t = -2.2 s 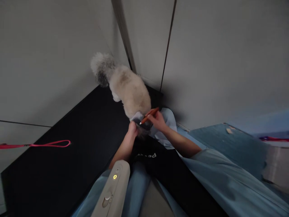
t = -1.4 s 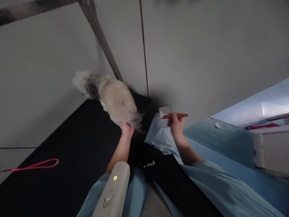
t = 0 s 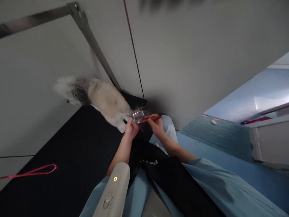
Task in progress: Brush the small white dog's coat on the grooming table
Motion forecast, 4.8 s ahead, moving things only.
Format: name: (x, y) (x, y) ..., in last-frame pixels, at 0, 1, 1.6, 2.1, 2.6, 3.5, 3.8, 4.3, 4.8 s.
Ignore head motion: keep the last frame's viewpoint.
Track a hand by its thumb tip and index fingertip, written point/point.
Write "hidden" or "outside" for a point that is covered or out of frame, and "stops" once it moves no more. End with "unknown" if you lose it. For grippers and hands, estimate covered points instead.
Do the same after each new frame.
slicker brush with orange-brown wooden handle: (143, 119) (144, 115) (135, 117) (157, 123) (153, 119) (147, 111) (139, 115) (160, 111) (148, 110)
left hand: (132, 116)/(137, 116) (129, 121)/(133, 120) (132, 125)/(130, 121) (130, 112)/(129, 111) (125, 111)/(130, 109) (125, 113)/(130, 109) (125, 113)/(130, 110) (124, 114)/(129, 112) (124, 116)/(127, 114)
right hand: (153, 118)/(155, 117) (150, 112)/(153, 113) (140, 111)/(143, 113) (154, 118)/(157, 119) unknown

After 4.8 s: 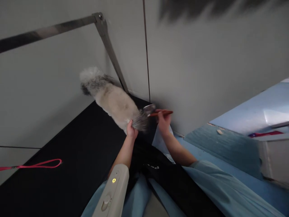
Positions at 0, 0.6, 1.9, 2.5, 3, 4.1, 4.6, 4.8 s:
slicker brush with orange-brown wooden handle: (155, 113) (161, 107) (147, 113) (141, 111) (137, 131) (139, 126) (138, 130) (140, 139)
left hand: (131, 118)/(134, 116) (132, 117)/(135, 115) (131, 117)/(134, 116) (128, 119)/(130, 121) (131, 118)/(132, 119) (131, 119)/(134, 118) (124, 119)/(131, 118) (124, 119)/(131, 119)
right hand: (158, 111)/(160, 110) (158, 106)/(160, 107) (151, 108)/(152, 108) (140, 119)/(137, 121) (143, 136)/(139, 130) (143, 133)/(142, 134) (141, 135)/(141, 137) (142, 141)/(143, 144)

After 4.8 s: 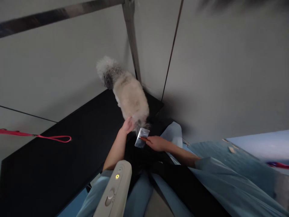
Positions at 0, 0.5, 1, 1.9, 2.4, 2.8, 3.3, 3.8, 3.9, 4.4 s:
slicker brush with orange-brown wooden handle: (143, 138) (148, 144) (146, 148) (135, 120) (143, 130) (150, 137) (166, 143) (167, 99) (135, 123) (158, 89)
left hand: (132, 114)/(138, 116) (143, 120)/(141, 120) (137, 117)/(138, 117) (129, 117)/(132, 120) (128, 114)/(130, 116) (142, 124)/(145, 120) (144, 119)/(144, 119) (130, 102)/(134, 104) (124, 104)/(133, 105) (120, 114)/(126, 113)
right hand: (144, 141)/(146, 144) (150, 153)/(150, 153) (146, 148)/(148, 150) (138, 131)/(138, 135) (141, 133)/(142, 136) (152, 139)/(151, 140) (164, 146)/(165, 147) (155, 103)/(154, 102) (141, 117)/(142, 115) (149, 96)/(149, 94)

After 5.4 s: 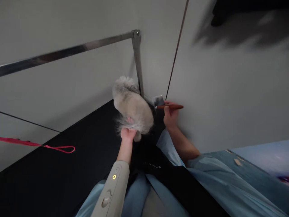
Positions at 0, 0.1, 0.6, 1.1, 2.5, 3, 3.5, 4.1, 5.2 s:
slicker brush with orange-brown wooden handle: (164, 106) (142, 129) (147, 112) (143, 110) (138, 118) (151, 104) (149, 110) (150, 113) (152, 127)
left hand: (128, 123)/(127, 118) (126, 123)/(126, 117) (126, 122)/(127, 115) (138, 118)/(137, 119) (129, 117)/(132, 116) (128, 120)/(130, 116) unknown
right hand: (158, 112)/(157, 110) (151, 119)/(151, 117) (149, 114)/(149, 113) (144, 109)/(144, 107) (141, 109)/(142, 107) (146, 110)/(148, 109) (147, 113)/(149, 113) (152, 116)/(153, 116) (159, 125)/(159, 125)

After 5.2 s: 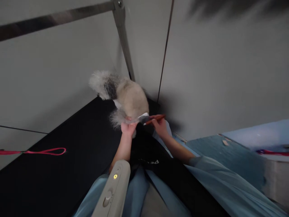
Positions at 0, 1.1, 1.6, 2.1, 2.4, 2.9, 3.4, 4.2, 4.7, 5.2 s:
slicker brush with orange-brown wooden handle: (148, 119) (163, 90) (139, 115) (156, 91) (159, 92) (142, 114) (143, 118) (152, 108) (159, 85) (142, 101)
left hand: (129, 116)/(128, 113) (122, 115)/(128, 111) (122, 114)/(128, 110) (122, 116)/(128, 111) (122, 116)/(128, 111) unknown
right hand: (155, 117)/(155, 117) (156, 96)/(155, 95) (142, 104)/(143, 102) (149, 98)/(150, 97) (151, 99)/(151, 98) (147, 110)/(148, 108) (154, 112)/(156, 112) (158, 102)/(158, 102) (154, 91)/(154, 91) (147, 96)/(148, 95)

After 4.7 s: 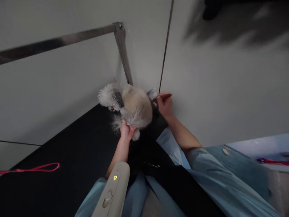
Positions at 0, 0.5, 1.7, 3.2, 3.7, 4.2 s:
slicker brush with orange-brown wooden handle: (157, 98) (141, 113) (157, 111) (146, 146) (156, 134) (144, 122)
left hand: (123, 119)/(131, 115) (127, 118)/(132, 115) (128, 122)/(133, 119) (137, 126)/(138, 128) unknown
right hand: (152, 104)/(152, 104) (145, 108)/(146, 107) (162, 113)/(157, 114) (150, 151)/(148, 145) (160, 185)/(145, 175) (148, 136)/(142, 135)

